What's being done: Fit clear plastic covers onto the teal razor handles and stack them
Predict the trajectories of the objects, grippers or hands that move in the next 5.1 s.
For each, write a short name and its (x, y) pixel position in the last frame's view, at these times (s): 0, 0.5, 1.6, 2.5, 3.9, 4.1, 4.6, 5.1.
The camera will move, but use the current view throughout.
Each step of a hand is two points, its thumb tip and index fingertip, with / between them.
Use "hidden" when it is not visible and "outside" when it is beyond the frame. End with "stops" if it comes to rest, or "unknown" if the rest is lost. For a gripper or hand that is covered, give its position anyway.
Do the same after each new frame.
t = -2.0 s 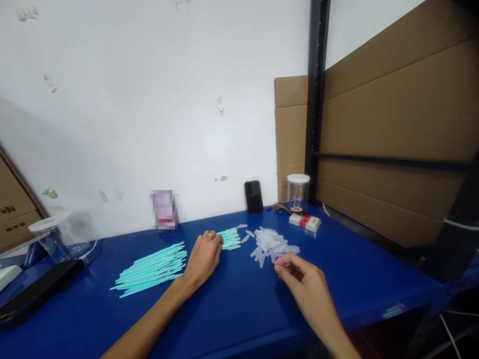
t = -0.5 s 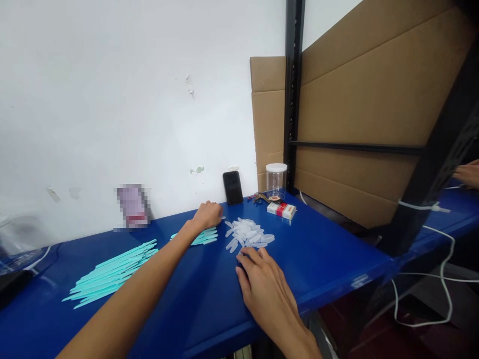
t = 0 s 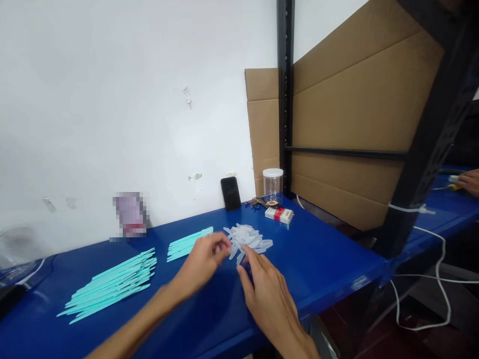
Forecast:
teal razor handle: hidden hidden (120, 298) (207, 288) (211, 296) (209, 300) (208, 301) (185, 261)
clear plastic cover: (240, 259) (240, 281) (251, 262) (235, 277) (229, 287) (228, 292) (225, 292) (198, 254)
left hand: (229, 247)/(231, 250) (201, 298)/(212, 287) (107, 311)/(111, 305) (195, 295)/(201, 299) (201, 304)/(208, 299) (200, 308)/(211, 297) (197, 310)/(211, 292) (180, 267)/(186, 266)
right hand: (244, 267)/(238, 251) (239, 282)/(238, 288) (249, 268)/(245, 262) (225, 284)/(229, 277) (225, 279)/(231, 294) (221, 284)/(223, 296) (219, 286)/(227, 309) (236, 265)/(239, 282)

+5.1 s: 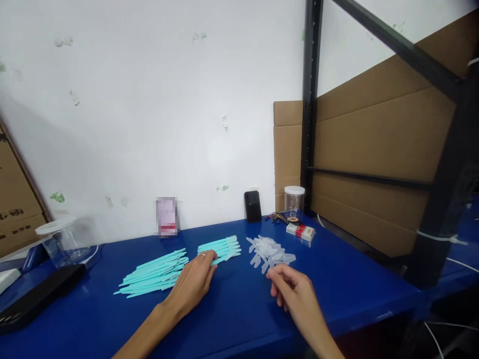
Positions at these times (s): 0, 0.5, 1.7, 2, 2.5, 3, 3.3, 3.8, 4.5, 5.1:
teal razor handle: hidden hidden hidden hidden (159, 289) (181, 281) (239, 279) (247, 283) (251, 285) (252, 290)
clear plastic cover: hidden hidden hidden (267, 288) (266, 287) (270, 280) (276, 277) (272, 278) (269, 280) (265, 287)
left hand: (214, 264)/(218, 265) (220, 257)/(223, 258) (216, 258)/(222, 257) (175, 261)/(182, 258) (146, 290)/(150, 291) (177, 287)/(179, 293) (232, 281)/(235, 288) (243, 287)/(246, 289) (244, 291)/(248, 290) (245, 294)/(248, 295)
right hand: (268, 268)/(270, 285) (267, 269)/(271, 290) (268, 285)/(263, 291) (270, 291)/(264, 280) (268, 291)/(264, 291) (267, 282)/(268, 283) (274, 274)/(274, 268) (273, 270)/(276, 274) (271, 273)/(274, 280) (268, 281)/(271, 287)

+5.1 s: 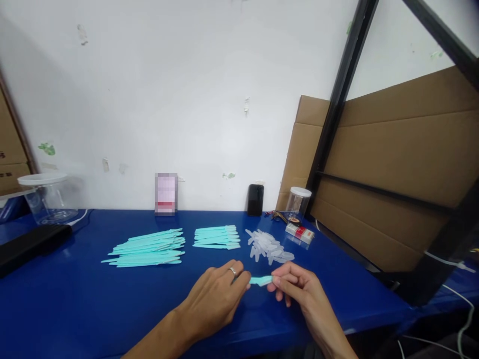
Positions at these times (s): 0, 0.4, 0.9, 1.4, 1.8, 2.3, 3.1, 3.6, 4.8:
teal razor handle: (253, 281) (233, 258) (223, 252) (223, 251) (218, 254) (220, 251) stops
teal razor handle: hidden hidden hidden hidden hidden hidden (169, 259) (233, 266) (226, 260)
clear plastic cover: (266, 280) (246, 255) (235, 252) (234, 250) (233, 252) (236, 250) stops
clear plastic cover: hidden hidden hidden (259, 254) (265, 275) (271, 278) (265, 269) (265, 273) (242, 262)
left hand: (247, 284)/(248, 286) (228, 262)/(231, 264) (219, 252)/(221, 255) (218, 251)/(219, 259) (207, 251)/(209, 254) (144, 264)/(151, 266) (165, 263)/(164, 266) (225, 272)/(229, 270) (220, 261)/(223, 261)
right hand: (273, 275)/(274, 281) (284, 265)/(280, 273) (280, 265)/(278, 276) (261, 273)/(253, 257) (267, 282)/(269, 292) (273, 281)/(271, 272) (270, 269)/(269, 275) (269, 266)/(268, 270) (276, 265)/(272, 264)

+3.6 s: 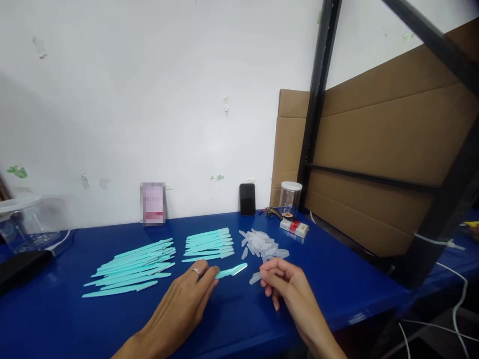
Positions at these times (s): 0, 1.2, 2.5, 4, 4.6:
teal razor handle: (223, 273) (216, 268) (208, 258) stops
teal razor handle: hidden hidden (118, 296) hidden (220, 278)
clear plastic cover: (256, 277) (232, 268) (227, 254) stops
clear plastic cover: hidden hidden (247, 272) (348, 240) (263, 266)
left hand: (214, 281)/(220, 278) (208, 270)/(213, 269) (108, 296)/(127, 286) unknown
right hand: (259, 269)/(260, 273) (265, 267)/(262, 267) (254, 279)/(242, 266) (355, 244)/(355, 244) (265, 262)/(264, 265)

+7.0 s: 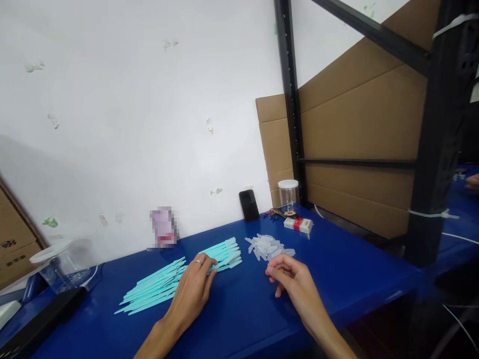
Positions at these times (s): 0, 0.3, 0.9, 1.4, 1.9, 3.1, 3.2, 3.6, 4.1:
teal razor handle: hidden hidden hidden hidden (158, 304) (223, 301) (227, 297) (229, 298) (231, 298)
clear plastic cover: hidden hidden hidden hidden (257, 267) (264, 288) (265, 288) (272, 277) (259, 276)
left hand: (215, 268)/(220, 266) (220, 266)/(225, 265) (221, 266)/(225, 267) (204, 272)/(207, 273) (140, 324)/(154, 300) (210, 306)/(223, 301) (220, 300)/(229, 300) (225, 297)/(230, 301) (231, 298)/(232, 305)
right hand: (266, 266)/(269, 271) (269, 266)/(271, 271) (269, 267)/(271, 272) (268, 269)/(268, 274) (262, 279)/(256, 268) (271, 290)/(261, 289) (269, 288)/(260, 288) (267, 274)/(271, 276) (260, 271)/(262, 273)

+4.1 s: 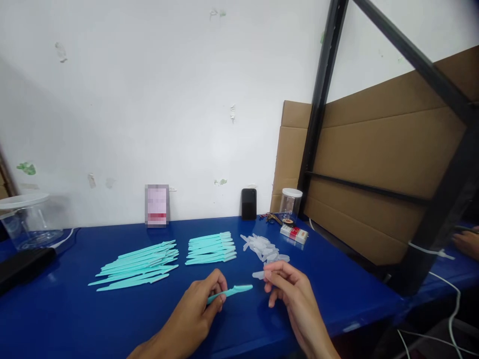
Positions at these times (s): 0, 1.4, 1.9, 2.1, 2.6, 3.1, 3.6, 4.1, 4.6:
teal razor handle: (211, 260) (211, 260) (211, 260) (211, 260) (217, 267) (221, 264) (221, 263) (214, 268) (214, 268)
teal razor handle: (227, 292) (205, 266) (208, 232) (213, 234) stops
teal razor handle: hidden hidden hidden hidden hidden hidden hidden (138, 287) (182, 307)
clear plastic cover: (259, 275) (222, 258) (221, 230) (225, 232) stops
clear plastic cover: hidden hidden hidden hidden hidden (274, 268) (270, 268) (262, 281) (260, 288)
left hand: (227, 292)/(227, 299) (209, 266)/(209, 268) (208, 233)/(212, 233) (213, 235)/(216, 235) (217, 267)/(221, 267) (217, 263)/(218, 271) (218, 263)/(218, 267) (133, 285)/(141, 285) (174, 309)/(182, 313)
right hand: (265, 270)/(264, 273) (271, 267)/(268, 270) (275, 264)/(271, 271) (275, 262)/(272, 270) (278, 262)/(275, 270) (277, 262)/(273, 270) (278, 267)/(272, 267) (267, 283)/(264, 281) (269, 288)/(263, 291)

